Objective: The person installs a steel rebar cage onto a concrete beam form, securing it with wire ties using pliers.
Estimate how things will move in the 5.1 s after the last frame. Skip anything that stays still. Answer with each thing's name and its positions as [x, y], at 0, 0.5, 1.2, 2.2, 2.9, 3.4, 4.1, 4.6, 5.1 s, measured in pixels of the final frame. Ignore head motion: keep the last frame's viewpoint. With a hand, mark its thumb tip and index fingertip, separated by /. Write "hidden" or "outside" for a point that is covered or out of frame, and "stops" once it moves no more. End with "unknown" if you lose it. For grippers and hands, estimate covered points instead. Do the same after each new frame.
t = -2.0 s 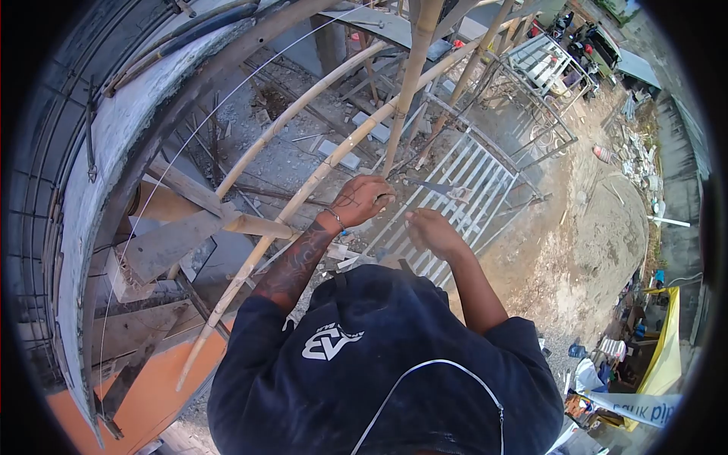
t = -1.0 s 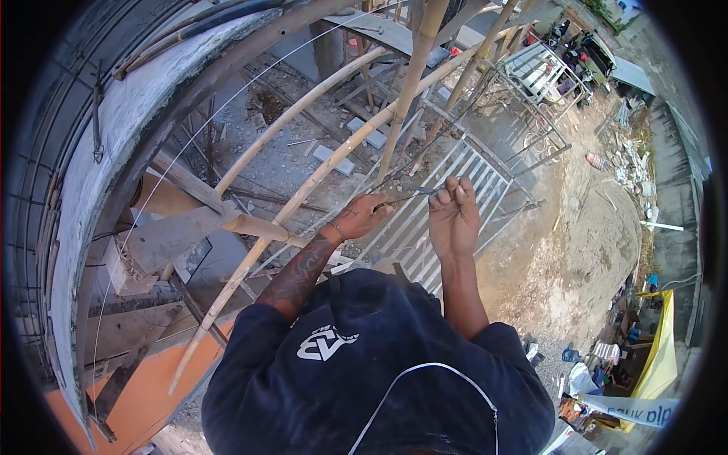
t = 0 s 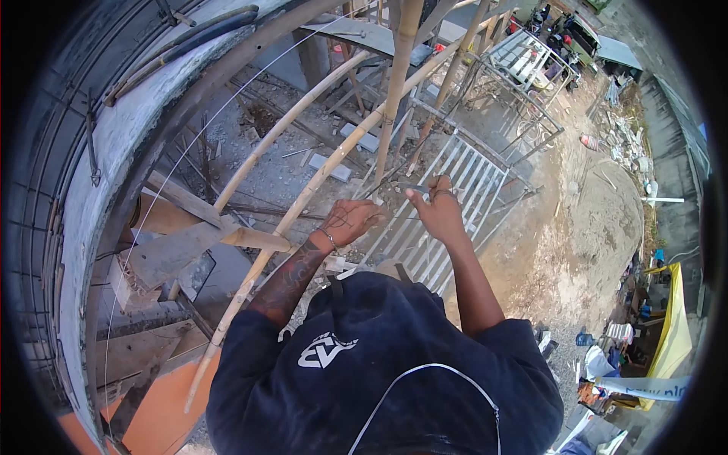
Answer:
thin tie wire bundle: [396, 198] [384, 204] [344, 248] [368, 253] [351, 215] [345, 229] [345, 218] [345, 220] [342, 228]
left hand: [384, 219]/[380, 215] [386, 210]/[389, 202] [357, 245]/[362, 240] [376, 253]/[379, 235] [348, 212]/[337, 181] [335, 210]/[350, 198] [360, 215]/[351, 226] [332, 216]/[343, 216] [337, 220]/[343, 222]
right hand: [418, 197]/[432, 194] [383, 215]/[391, 242] [338, 273]/[344, 263] [372, 292]/[365, 279] [363, 250]/[367, 217] [353, 239]/[343, 243] [366, 225]/[363, 211] [349, 215]/[347, 202] [336, 226]/[338, 224]

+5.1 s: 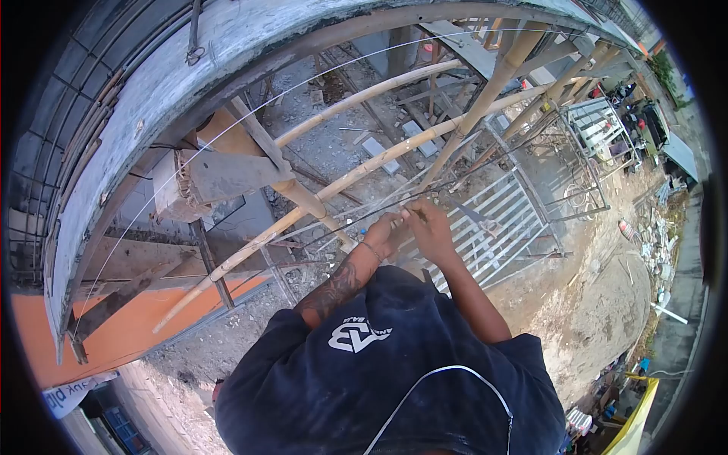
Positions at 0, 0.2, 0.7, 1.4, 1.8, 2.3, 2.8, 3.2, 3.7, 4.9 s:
thin tie wire bundle: [404, 218] [412, 218] [440, 202] [442, 207] [450, 214] [400, 212] [408, 220] [420, 231] [414, 221] [431, 228]
left hand: [398, 209]/[403, 213] [398, 208]/[406, 222] [429, 227]/[429, 237] [411, 221]/[418, 242] [421, 241]/[428, 251] [383, 235]/[387, 236] [129, 267]/[110, 250] [88, 153]/[69, 125] [96, 152]/[88, 105] [86, 162]/[81, 115]
right hand: [405, 214]/[405, 213] [423, 204]/[421, 205] [460, 180]/[454, 181] [462, 191]/[461, 188] [468, 198]/[463, 195] [409, 186]/[406, 181] [421, 184]/[416, 180] [430, 199]/[426, 196] [418, 198]/[414, 194] [440, 213]/[436, 211]

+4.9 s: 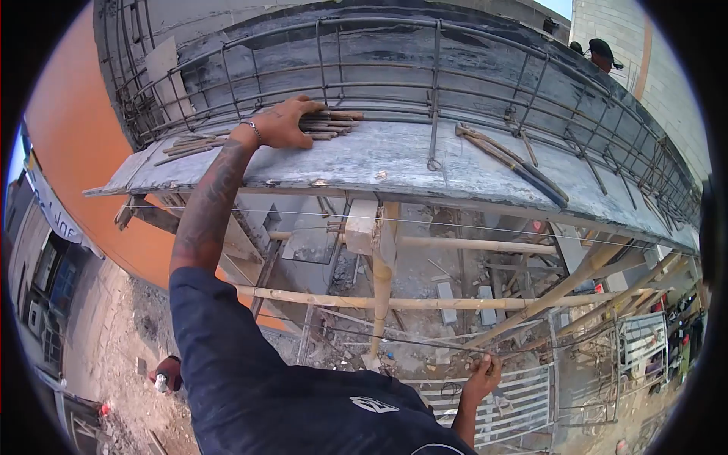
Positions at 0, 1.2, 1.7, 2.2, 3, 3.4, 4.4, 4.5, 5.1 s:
thin tie wire bundle: [475, 364] [467, 367] [469, 365] [474, 361] [530, 394] [561, 357] [535, 331] [528, 326] [464, 347]
bunch of short rebar pieces: [313, 118] [304, 123] [295, 124] [310, 84] [602, 171] [588, 177] [573, 171] stops
left hand: [304, 140]/[320, 106] [301, 140]/[312, 127] [301, 143]/[306, 126] [335, 91]/[329, 75] [611, 187]/[604, 171] [604, 193]/[594, 162] [309, 97]/[315, 79] [294, 128]/[308, 102] [307, 138]/[308, 111]
right hand: [488, 356]/[485, 354] [478, 357]/[475, 355] [480, 359]/[478, 357] [482, 355]/[480, 352] [542, 389]/[539, 386] [569, 352]/[565, 351] [540, 319]/[536, 320] [535, 315]/[531, 315] [471, 337]/[468, 338]

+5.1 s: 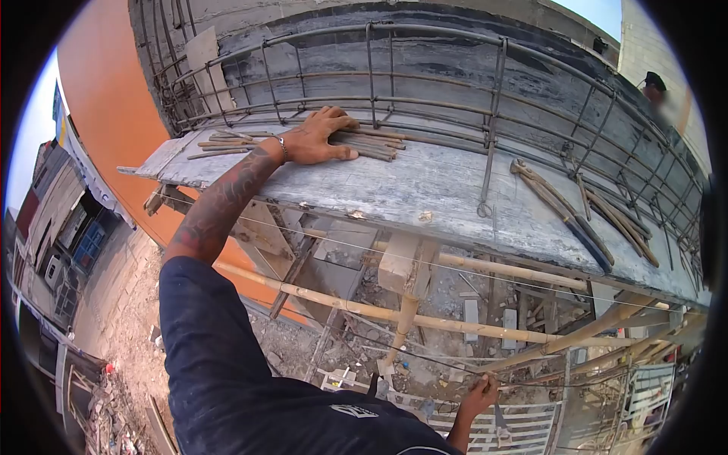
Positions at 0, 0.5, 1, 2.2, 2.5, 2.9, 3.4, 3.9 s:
thin tie wire bundle: [478, 384] [467, 383] [465, 388] [473, 383] [480, 391] [519, 415] [556, 391] [536, 377]
bunch of short rebar pieces: [355, 142] [352, 144] [353, 142] [458, 76] [665, 187] [657, 259] [640, 253] [638, 251]
left hand: [350, 154]/[354, 123] [352, 157]/[353, 133] [359, 156]/[358, 135] [478, 94]/[486, 67] [664, 205]/[672, 189] [657, 272]/[663, 258] [646, 263]/[644, 230] [638, 272]/[644, 243]
right hand: [487, 376]/[484, 376] [477, 378]/[475, 376] [473, 383]/[471, 382] [476, 375]/[475, 373] [483, 384]/[482, 382] [526, 408]/[522, 407] [563, 385]/[561, 384] [542, 369]/[540, 367]

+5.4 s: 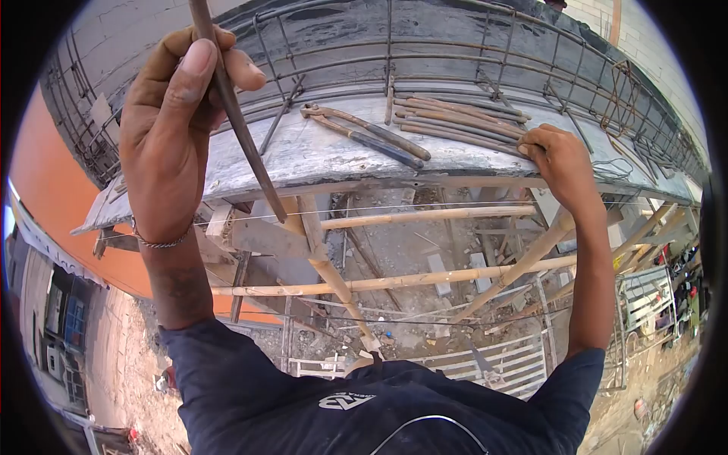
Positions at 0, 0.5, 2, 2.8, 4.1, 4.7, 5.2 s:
thin tie wire bundle: [597, 166] [547, 143] [290, 216] [191, 121] [228, 116] [218, 129] [214, 130]
single short rebar rod: [231, 102] [120, 242] [198, 144] [205, 139] [209, 142] [207, 144] [224, 139]
left hand: [198, 51]/[235, 38] [104, 239]/[103, 228] [190, 145]/[191, 141] [196, 140]/[197, 138] [194, 139]/[202, 128] [191, 135]/[194, 129] [201, 125]/[203, 131]
right hand: [530, 148]/[530, 145] [537, 145]/[536, 137] [296, 222]/[282, 205] [194, 118]/[194, 111] [207, 124]/[210, 123] [218, 133]/[223, 128] [212, 126]/[212, 134]

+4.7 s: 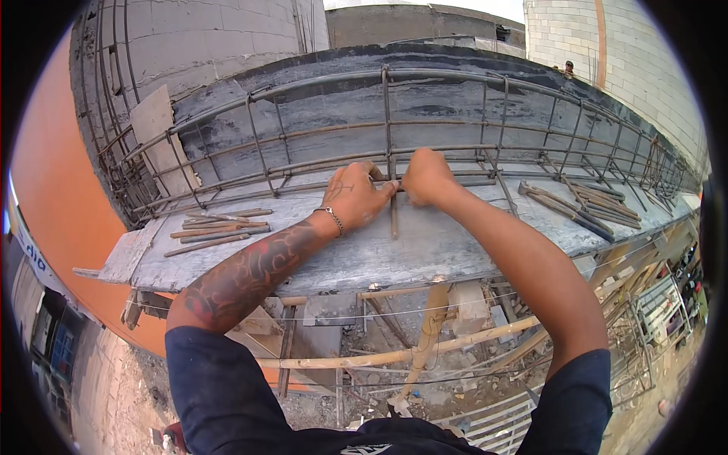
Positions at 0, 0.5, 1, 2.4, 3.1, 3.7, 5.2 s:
thin tie wire bundle: [409, 184] [398, 183] [389, 181] [393, 182] [388, 182] [397, 181] [423, 142]
left hand: [386, 184]/[374, 176] [376, 173]/[361, 180] [380, 171]/[373, 172] [382, 170]/[380, 165] [382, 161]/[379, 161] [386, 176]/[384, 168] [398, 177]/[390, 173]
right hand: [412, 190]/[415, 184] [402, 178]/[403, 189] [385, 186]/[404, 192] [403, 189]/[412, 189] [389, 190]/[406, 190] [402, 186]/[405, 190] [411, 178]/[420, 170]

